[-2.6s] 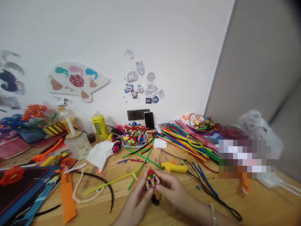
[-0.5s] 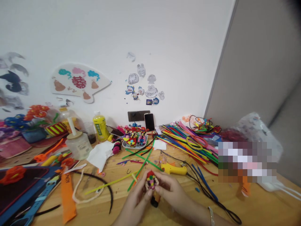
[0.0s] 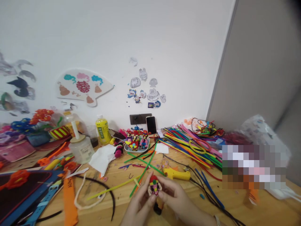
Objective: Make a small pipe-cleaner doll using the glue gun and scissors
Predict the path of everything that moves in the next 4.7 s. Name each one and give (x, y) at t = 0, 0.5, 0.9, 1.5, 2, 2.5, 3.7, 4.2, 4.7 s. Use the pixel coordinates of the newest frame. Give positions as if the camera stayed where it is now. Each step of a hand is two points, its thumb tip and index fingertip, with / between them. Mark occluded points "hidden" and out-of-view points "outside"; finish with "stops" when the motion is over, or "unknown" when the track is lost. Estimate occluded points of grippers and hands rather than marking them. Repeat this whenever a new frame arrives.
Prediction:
left hand: (154, 194)/(152, 174) (154, 197)/(153, 176) (154, 196)/(152, 174) (154, 196)/(152, 174) (155, 200)/(152, 175) (156, 203)/(152, 175) (155, 206)/(153, 174) (154, 207)/(152, 175) (153, 194)/(152, 175)

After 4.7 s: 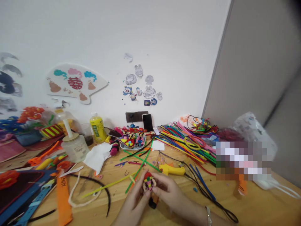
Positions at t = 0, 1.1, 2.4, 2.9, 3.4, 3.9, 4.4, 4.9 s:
small multicolored pipe-cleaner doll: (149, 182) (149, 182) (148, 186) (151, 189) stops
left hand: (147, 190)/(147, 172) (150, 193)/(148, 172) (153, 191)/(154, 185) (155, 195)/(157, 185) (156, 194)/(158, 187) (155, 196)/(158, 186) (156, 196)/(158, 190) (155, 195)/(157, 186)
right hand: (150, 189)/(145, 176) (152, 189)/(146, 175) (156, 181)/(153, 181) (165, 173)/(162, 180) (158, 182)/(158, 189) (163, 174)/(165, 184) (158, 185)/(159, 195) (164, 171)/(168, 181)

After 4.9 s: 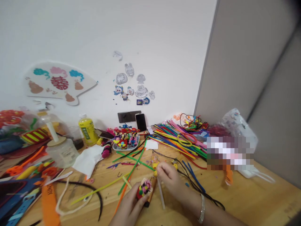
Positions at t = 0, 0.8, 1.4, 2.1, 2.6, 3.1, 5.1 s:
right hand: (157, 170)/(160, 179) (154, 179)/(148, 178) (150, 184)/(148, 185) (150, 185)/(148, 186) (150, 185)/(147, 186) (149, 186)/(146, 189) unknown

